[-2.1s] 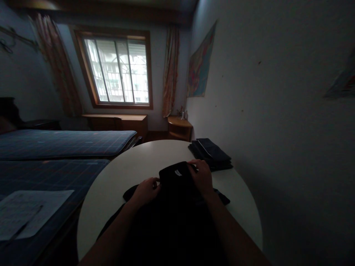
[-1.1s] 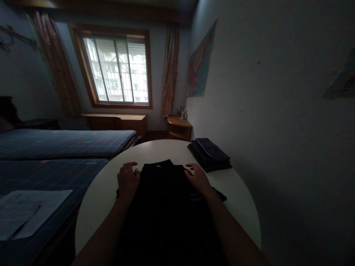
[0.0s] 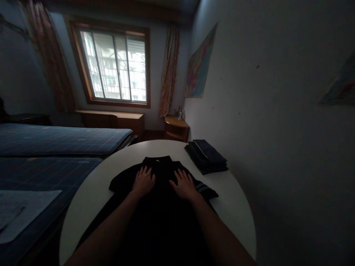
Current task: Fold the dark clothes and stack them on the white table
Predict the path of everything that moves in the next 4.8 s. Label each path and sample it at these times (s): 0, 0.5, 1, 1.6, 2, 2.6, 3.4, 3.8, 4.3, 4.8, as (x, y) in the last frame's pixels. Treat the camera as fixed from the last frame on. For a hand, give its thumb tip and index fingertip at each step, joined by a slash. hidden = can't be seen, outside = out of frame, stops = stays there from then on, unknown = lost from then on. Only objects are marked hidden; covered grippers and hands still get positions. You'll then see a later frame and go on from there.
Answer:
black polo shirt with striped sleeve: (160, 223) (155, 224) (155, 221) (156, 223) (154, 222) (154, 222) (154, 228) (157, 232) (157, 232) (157, 224)
left hand: (154, 175)/(151, 169) (144, 179)/(146, 170) (153, 170)/(146, 163) (165, 180)/(164, 170) (161, 182)/(160, 172) (157, 178)/(156, 171) (175, 216)/(192, 201) (178, 222)/(199, 206) (191, 231)/(200, 205) (168, 177)/(170, 171)
right hand: (170, 181)/(175, 171) (160, 193)/(169, 177) (171, 182)/(169, 173) (186, 182)/(184, 180) (198, 165)/(199, 159) (185, 180)/(190, 174) (205, 174)/(206, 175) (204, 165)/(202, 165) (201, 174)/(200, 168) (184, 176)/(179, 171)

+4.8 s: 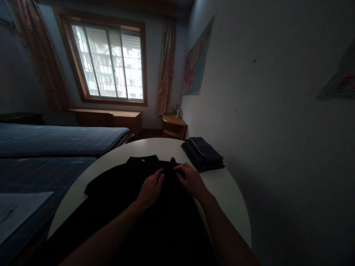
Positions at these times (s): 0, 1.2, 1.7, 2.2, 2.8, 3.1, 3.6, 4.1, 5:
left hand: (163, 176)/(165, 170) (171, 192)/(171, 180) (166, 187)/(164, 176) (166, 189)/(168, 181) (159, 180)/(161, 179) (159, 180)/(161, 179) (167, 188)/(167, 178) stops
right hand: (178, 174)/(174, 170) (179, 177)/(179, 172) (169, 179)/(171, 170) (179, 180)/(184, 181) (177, 180)/(181, 179) (176, 179)/(180, 173) (170, 184)/(176, 174) (167, 177)/(171, 171) (179, 179)/(183, 181)

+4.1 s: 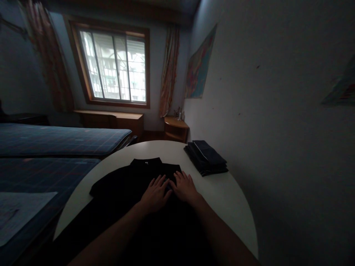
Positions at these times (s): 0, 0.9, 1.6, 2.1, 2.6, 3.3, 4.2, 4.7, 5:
black polo shirt with striped sleeve: (153, 226) (151, 227) (151, 226) (151, 225) (150, 226) (139, 228) (141, 225) (142, 219) (142, 219)
left hand: (171, 192)/(170, 180) (171, 192)/(172, 180) (172, 191)/(175, 181) (167, 179)/(167, 174) (165, 185)/(165, 178) (159, 177)/(160, 171) (153, 180)/(155, 172) stops
right hand: (170, 180)/(174, 174) (182, 182)/(186, 185) (180, 187)/(182, 182) (173, 203)/(166, 193) (181, 217)/(175, 201) (161, 241)/(156, 210) (166, 179)/(163, 179) (165, 163)/(164, 163) (163, 160)/(163, 161)

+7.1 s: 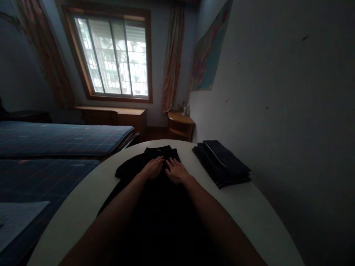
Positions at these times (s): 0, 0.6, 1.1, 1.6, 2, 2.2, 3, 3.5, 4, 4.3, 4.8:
black polo shirt with striped sleeve: (161, 207) (160, 198) (163, 205) (161, 219) (157, 226) (157, 226) (160, 221) (169, 220) (161, 210) (159, 207) (160, 207)
left hand: (162, 164)/(166, 161) (163, 157)/(165, 155) (169, 175)/(171, 169) (172, 182)/(172, 179) (173, 191)/(171, 178) (173, 191)/(170, 178) (183, 208)/(177, 187) (169, 191)/(165, 177) (138, 169)/(139, 170) (134, 168)/(137, 164) (135, 164)/(133, 158)
right hand: (165, 170)/(167, 161) (165, 162)/(166, 154) (179, 174)/(182, 176) (211, 260)/(202, 231) outside outside outside/(181, 250) (180, 198)/(180, 189) (161, 168)/(165, 162) (162, 169)/(165, 165) (163, 168)/(164, 165)

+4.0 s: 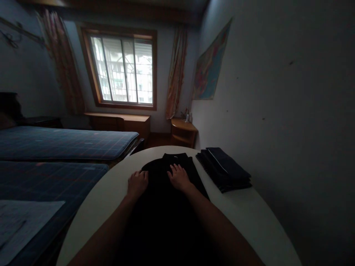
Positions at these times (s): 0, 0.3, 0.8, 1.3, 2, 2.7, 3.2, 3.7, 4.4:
left hand: (146, 173)/(147, 174) (142, 172)/(145, 169) (143, 169)/(142, 162) (158, 174)/(168, 165) (154, 169)/(154, 168) (161, 175)/(159, 165) (147, 167)/(146, 166) (133, 167)/(133, 169) (126, 171)/(128, 166)
right hand: (168, 173)/(171, 167) (169, 173)/(170, 170) (169, 173)/(170, 170) (169, 174)/(169, 163) (166, 176)/(164, 170) (167, 172)/(165, 170) (171, 170)/(170, 163) (166, 177)/(164, 170) (163, 177)/(161, 173)

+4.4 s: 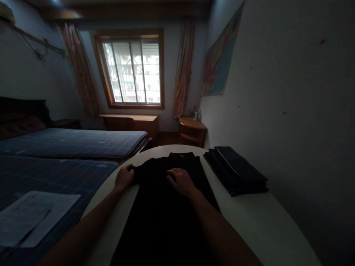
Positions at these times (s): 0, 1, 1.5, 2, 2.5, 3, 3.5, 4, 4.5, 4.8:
left hand: (133, 170)/(134, 165) (151, 182)/(152, 175) (147, 183)/(148, 181) (146, 182)/(148, 175) (144, 183)/(147, 183) (146, 183)/(148, 178) (147, 179)/(149, 177) (145, 179)/(145, 177) (143, 179)/(142, 179) (144, 179)/(145, 177)
right hand: (168, 177)/(166, 172) (169, 177)/(166, 173) (161, 165)/(163, 164) (157, 155)/(158, 155) (154, 166)/(152, 162) (149, 173)/(154, 166) (155, 169)/(160, 162) (183, 161)/(192, 155) (183, 164)/(191, 160) (166, 165)/(167, 160)

